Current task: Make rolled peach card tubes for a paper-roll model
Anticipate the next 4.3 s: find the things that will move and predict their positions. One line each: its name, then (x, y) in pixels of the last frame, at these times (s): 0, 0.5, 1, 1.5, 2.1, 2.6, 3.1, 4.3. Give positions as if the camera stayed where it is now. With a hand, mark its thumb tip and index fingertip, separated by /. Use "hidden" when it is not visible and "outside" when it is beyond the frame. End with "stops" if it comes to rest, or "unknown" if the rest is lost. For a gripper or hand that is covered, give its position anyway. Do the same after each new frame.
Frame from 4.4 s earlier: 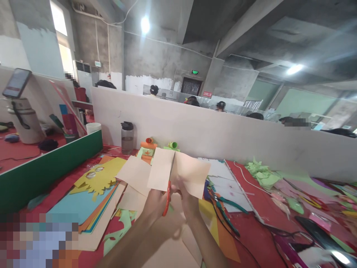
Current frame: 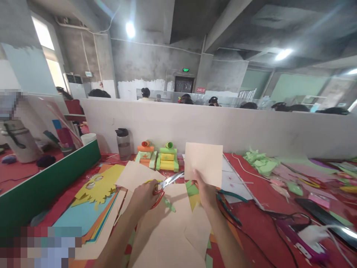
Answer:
red and yellow scissors: (163, 185) (167, 216) (164, 206) (164, 204) (195, 190) (231, 208) (224, 207) (224, 207)
peach card piece: (204, 164) (196, 164) (186, 168) (175, 173) (199, 162) (217, 177) (220, 175) (187, 184)
small stack of peach card pieces: (141, 176) (141, 176) (141, 176) (141, 176) (141, 176) (141, 176) (147, 177) (144, 184)
left hand: (155, 191)/(156, 192) (152, 216)/(157, 217) (153, 212)/(154, 211) (162, 191)/(160, 193) (162, 185)/(164, 182) (147, 193)/(147, 193) (144, 186)/(145, 187) (131, 183)/(124, 177)
right hand: (195, 171)/(195, 178) (193, 173)/(194, 180) (186, 180)/(186, 179) (177, 185)/(177, 180) (196, 170)/(198, 165) (220, 186)/(217, 179) (223, 181)/(221, 179) (194, 188)/(190, 188)

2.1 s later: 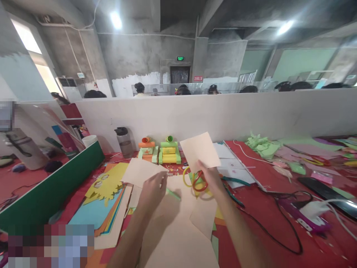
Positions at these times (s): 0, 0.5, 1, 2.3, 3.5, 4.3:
red and yellow scissors: (197, 180) (233, 193) (226, 193) stops
peach card piece: (200, 153) (218, 166) (222, 163) (189, 176) (191, 160) (190, 177)
small stack of peach card pieces: (144, 173) (144, 173) (148, 173) (146, 179) (150, 177) (126, 245)
left hand: (165, 179)/(167, 175) (152, 187)/(152, 187) (149, 180)/(149, 182) (135, 179)/(128, 174) (149, 190)/(152, 175) (135, 207)/(141, 199)
right hand: (197, 161)/(199, 155) (222, 174)/(219, 167) (225, 169)/(223, 167) (196, 178)/(192, 178) (195, 168)/(192, 166) (197, 176)/(195, 164)

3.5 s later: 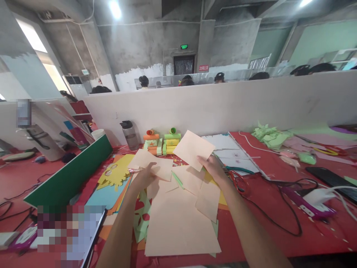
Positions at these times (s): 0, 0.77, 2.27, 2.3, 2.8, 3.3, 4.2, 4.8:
peach card piece: (194, 150) (193, 166) (191, 190) stops
small stack of peach card pieces: (153, 165) (135, 216) (145, 177) stops
thin light green stick: (178, 180) (178, 180) (172, 175) (172, 174) (166, 165) (170, 169) (177, 168) (174, 169)
left hand: (154, 177)/(156, 165) (141, 190)/(146, 184) (170, 180)/(171, 181) (169, 180)/(171, 182) (164, 175)/(165, 176) (169, 174)/(169, 180) (175, 174)/(173, 176) (172, 171)/(170, 179)
right hand: (198, 157)/(195, 155) (200, 165)/(197, 154) (180, 161)/(174, 158) (180, 160)/(174, 157) (172, 163)/(173, 162) (180, 161)/(178, 160) (183, 164)/(183, 161) (179, 165)/(177, 166)

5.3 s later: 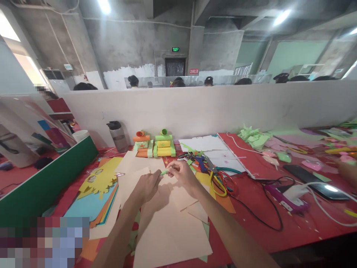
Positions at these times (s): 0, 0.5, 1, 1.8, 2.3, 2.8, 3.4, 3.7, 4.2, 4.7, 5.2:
peach card piece: (183, 193) (183, 193) (183, 193) (184, 190) (191, 179) (187, 188) (192, 188) (179, 174) (173, 172) (173, 175) (173, 175)
small stack of peach card pieces: (134, 179) (134, 179) (134, 186) (150, 169) (170, 187) (167, 175) (167, 186) (165, 178) (168, 172) (170, 175) (170, 175)
thin light green stick: (165, 173) (165, 165) (169, 172) (169, 172) hidden hidden hidden hidden hidden hidden hidden
left hand: (161, 176)/(159, 180) (147, 167)/(147, 163) (137, 180)/(134, 171) (140, 161)/(136, 167) (162, 171)/(152, 173) (160, 163)/(155, 166) (165, 171)/(160, 174) (165, 165)/(159, 163) (163, 159)/(163, 160) (168, 163)/(165, 152) (169, 163)/(168, 162)
right hand: (168, 169)/(167, 169) (173, 162)/(172, 163) (180, 180)/(179, 173) (186, 185)/(182, 172) (193, 164)/(191, 162) (190, 187)/(184, 174) (186, 167)/(187, 170) (179, 161)/(176, 158) (177, 166)/(174, 161) (176, 167)/(174, 161) (178, 166)/(177, 161)

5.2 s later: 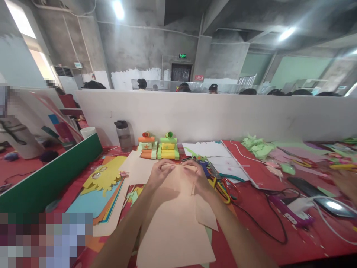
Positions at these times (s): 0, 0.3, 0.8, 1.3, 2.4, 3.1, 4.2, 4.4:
peach card piece: (178, 178) (178, 174) (175, 174) (177, 171) (184, 171) (182, 176) (182, 179) (181, 172)
small stack of peach card pieces: (177, 178) (176, 174) (173, 174) (169, 167) (182, 171) (181, 176) (181, 179) (181, 172)
left hand: (175, 166)/(174, 165) (170, 160)/(171, 161) (163, 159)/(163, 162) (154, 151)/(152, 155) (177, 165)/(176, 161) (176, 164)/(176, 159) (177, 167)/(177, 167) (174, 164)/(173, 162)
right hand: (184, 169)/(183, 165) (182, 168)/(180, 164) (181, 168)/(179, 163) (184, 165)/(180, 162) (189, 163)/(187, 160) (190, 168)/(191, 165) (188, 170)/(189, 166) (186, 168)/(184, 165)

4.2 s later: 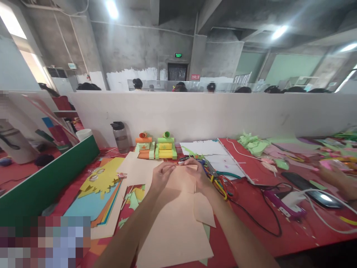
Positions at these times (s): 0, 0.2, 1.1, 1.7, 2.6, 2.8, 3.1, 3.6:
peach card piece: (180, 178) (179, 171) (180, 174) (178, 173) (178, 165) (175, 165) (174, 177) (178, 179)
small stack of peach card pieces: (178, 178) (178, 171) (179, 174) (178, 173) (178, 165) (175, 165) (174, 177) (178, 179)
left hand: (174, 166)/(175, 166) (171, 164)/(170, 162) (176, 168)/(176, 167) (172, 164)/(172, 169) (167, 161)/(165, 163) (161, 158)/(160, 159) (164, 165)/(166, 161) (168, 168)/(170, 162)
right hand: (185, 169)/(187, 166) (183, 167)/(181, 164) (182, 171)/(179, 166) (182, 168)/(178, 165) (185, 162)/(182, 162) (185, 163)/(184, 165) (183, 170)/(180, 165) (181, 169)/(178, 166)

